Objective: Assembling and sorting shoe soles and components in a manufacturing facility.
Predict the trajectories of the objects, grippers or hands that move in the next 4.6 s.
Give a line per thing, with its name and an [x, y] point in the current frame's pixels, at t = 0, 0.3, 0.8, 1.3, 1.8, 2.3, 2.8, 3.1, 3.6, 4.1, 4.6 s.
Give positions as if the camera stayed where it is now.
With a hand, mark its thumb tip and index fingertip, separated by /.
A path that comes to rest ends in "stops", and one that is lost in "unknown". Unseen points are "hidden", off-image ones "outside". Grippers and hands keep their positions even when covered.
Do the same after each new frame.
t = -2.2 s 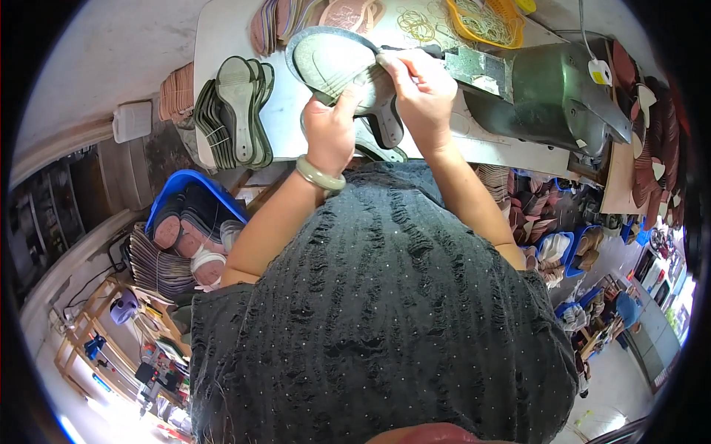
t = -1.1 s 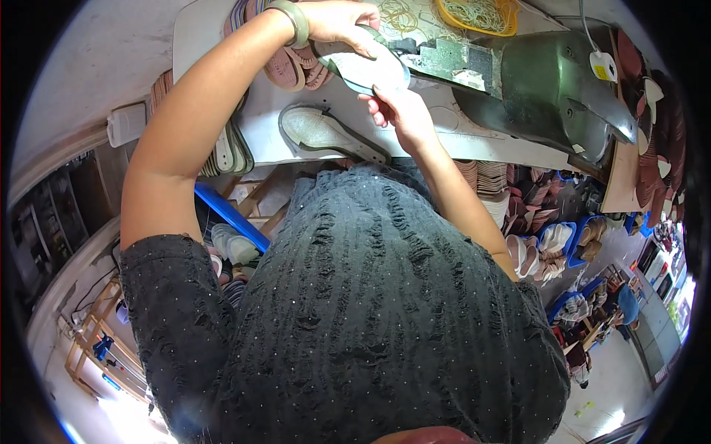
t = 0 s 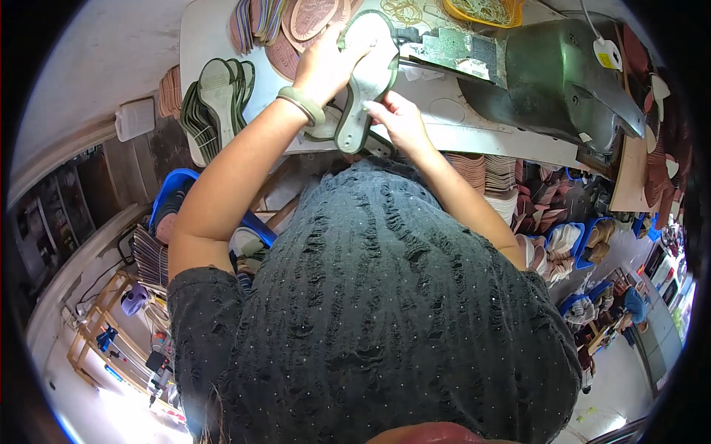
olive green shoe sole: [366, 75] [370, 68] [225, 103] stops
olive green shoe sole: [328, 125] [328, 125] [328, 116] [307, 90] [299, 89] [283, 99] [276, 104] [277, 106] [276, 99] [288, 92] [302, 88]
left hand: [371, 45]/[351, 30] [364, 31]/[338, 25] [205, 77]/[198, 78] [230, 95]/[259, 80] [269, 83]/[296, 84] [248, 106]/[300, 67] [256, 103]/[284, 78] [237, 97]/[268, 84] [237, 78]/[271, 64] [293, 102]/[259, 59] [236, 103]/[277, 70]
right hand: [364, 109]/[362, 104] [381, 90]/[379, 96] [359, 139]/[360, 105] [337, 129]/[332, 112] [344, 129]/[333, 112] [345, 134]/[330, 117] [328, 142]/[321, 125] [322, 161]/[311, 130] [312, 122]/[306, 108] [318, 115]/[320, 91] [342, 119]/[327, 103]

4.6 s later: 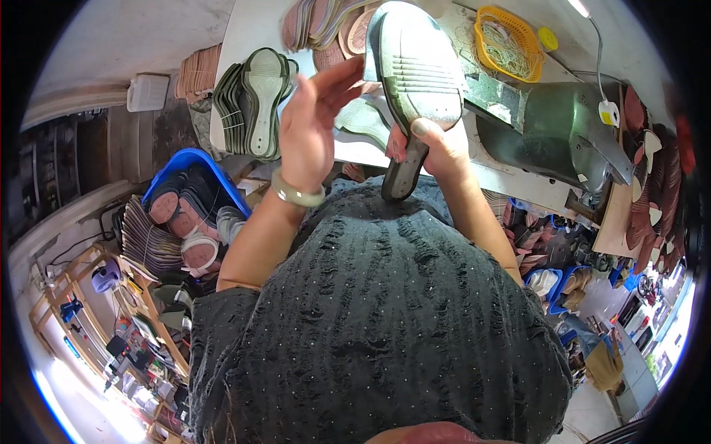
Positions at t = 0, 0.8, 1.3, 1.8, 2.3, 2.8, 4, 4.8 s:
olive green shoe sole: [419, 87] [404, 88] [393, 96] [405, 90] [413, 95] [413, 92] [416, 92] [415, 66]
left hand: [325, 81]/[360, 69] [360, 63]/[401, 74] [373, 92]/[385, 95] [388, 90]/[396, 76] [381, 78]/[397, 69] [390, 77]/[402, 72] [413, 81]/[414, 69] [424, 64]/[431, 56]
right hand: [413, 125]/[396, 110] [392, 129]/[394, 122] [394, 143]/[391, 127] [433, 95]/[432, 81] [437, 98]/[444, 69] [433, 109]/[424, 84] [420, 117]/[406, 130] [425, 86]/[412, 97]

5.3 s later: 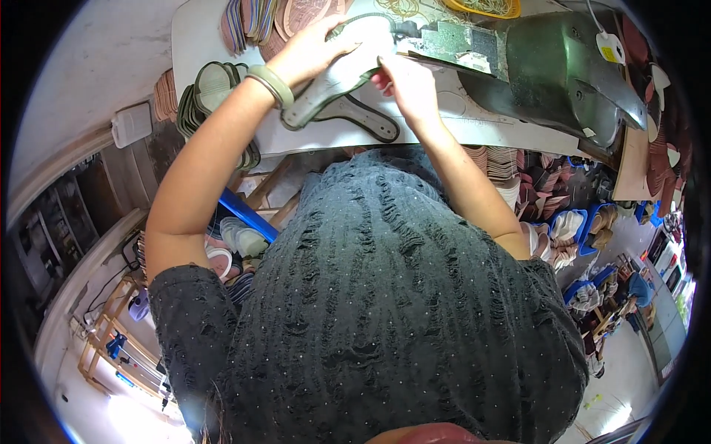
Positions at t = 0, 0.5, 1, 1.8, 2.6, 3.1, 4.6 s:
olive green shoe sole: [347, 67] [365, 64] [292, 62] [189, 121] [192, 132] stops
olive green shoe sole: [353, 113] [353, 113] [353, 113] [333, 101] [321, 88] [310, 95] [322, 86]
left hand: [356, 46]/[352, 23] [365, 27]/[344, 18] [323, 82]/[303, 67] [190, 122]/[186, 120] [249, 81]/[308, 57] [242, 98]/[311, 82] [309, 73]/[321, 56]
right hand: [380, 60]/[373, 73] [364, 93]/[361, 94] [321, 109]/[317, 95] [365, 126]/[364, 95] [340, 127]/[322, 115] [326, 150]/[316, 140] [356, 74]/[354, 47]

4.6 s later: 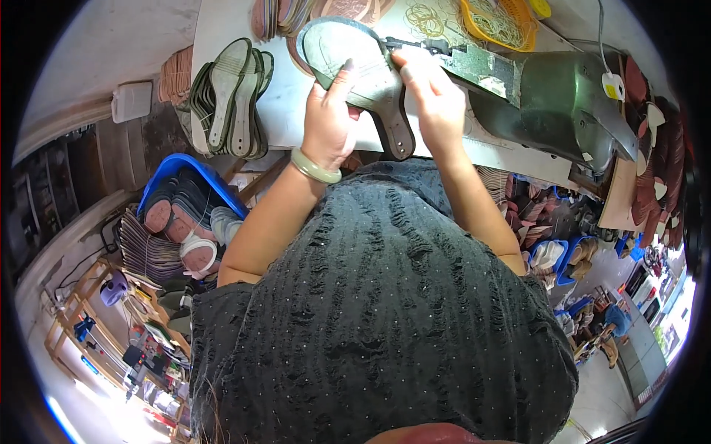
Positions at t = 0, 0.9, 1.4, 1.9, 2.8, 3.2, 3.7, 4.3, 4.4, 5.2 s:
olive green shoe sole: [361, 80] [390, 71] [383, 45] [371, 64] [392, 69] [288, 83] [254, 93] hidden hidden hidden
stack of olive green soles: [252, 109] [252, 109] [252, 109] [252, 109] [252, 109] [252, 109] [248, 117] [264, 97] [265, 96] [267, 111]
left hand: [350, 65]/[361, 54] [411, 56]/[416, 38] [410, 34]/[419, 27] [388, 46]/[385, 31] [391, 33]/[379, 20] [252, 89]/[233, 82] [257, 98]/[228, 104] [280, 95]/[269, 90] [280, 95]/[267, 90] [277, 105]/[248, 102]
right hand: [395, 76]/[395, 52] [405, 91]/[392, 108] [410, 67]/[396, 76] [416, 62]/[409, 78] [397, 98]/[392, 96] [298, 109]/[300, 106] [263, 105]/[265, 94] [295, 104]/[295, 73] [298, 104]/[298, 74] [286, 123]/[293, 94]

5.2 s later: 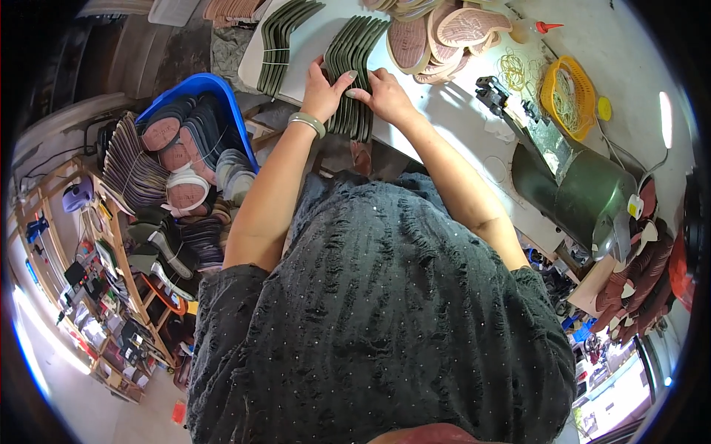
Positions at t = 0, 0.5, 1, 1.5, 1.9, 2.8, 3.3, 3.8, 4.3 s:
stack of olive green soles: [351, 75] [346, 57] [318, 62] [393, 77] [430, 54] [322, 58] [366, 105] [350, 62] [337, 48]
banded bundle of olive green soles: [279, 44] [279, 44] [279, 44] [279, 44] [279, 44] [279, 44] [279, 44] [279, 44] [290, 30]
thin rubber band: hidden hidden hidden [453, 122] [433, 116] [371, 100] [376, 126] [359, 96] [329, 70]
left hand: [352, 73]/[319, 55] [341, 67]/[310, 40] [304, 75]/[310, 62] [362, 47]/[403, 42] [397, 25]/[446, 40] [318, 52]/[315, 42] [357, 77]/[395, 82] [351, 52]/[319, 44] [298, 56]/[263, 40]
right hand: [350, 94]/[367, 70] [366, 119]/[366, 103] [466, 164]/[470, 160] [468, 116]/[466, 109] [514, 64]/[492, 41] [379, 147]/[397, 84] [397, 166]/[391, 152] [358, 107]/[363, 81] [333, 99]/[338, 72]

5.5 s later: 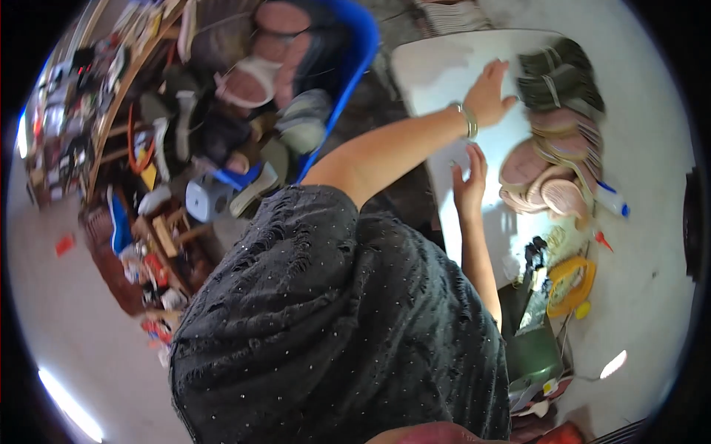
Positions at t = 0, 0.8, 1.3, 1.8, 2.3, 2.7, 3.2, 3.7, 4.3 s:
bundle of olive green soles with blue label: [261, 181] [274, 168] [255, 183] [256, 180] [256, 183] [265, 182] [237, 190] [428, 152] [542, 236]
left hand: [513, 101]/[503, 64] [272, 195]/[264, 155] [259, 201]/[252, 159] [264, 183]/[251, 162] [259, 176]/[266, 190] [268, 175]/[276, 188] [236, 191]/[243, 186] [393, 129]/[408, 129] [499, 196]/[510, 181]
right hand: [456, 167]/[469, 147] [435, 160]/[436, 142] stops

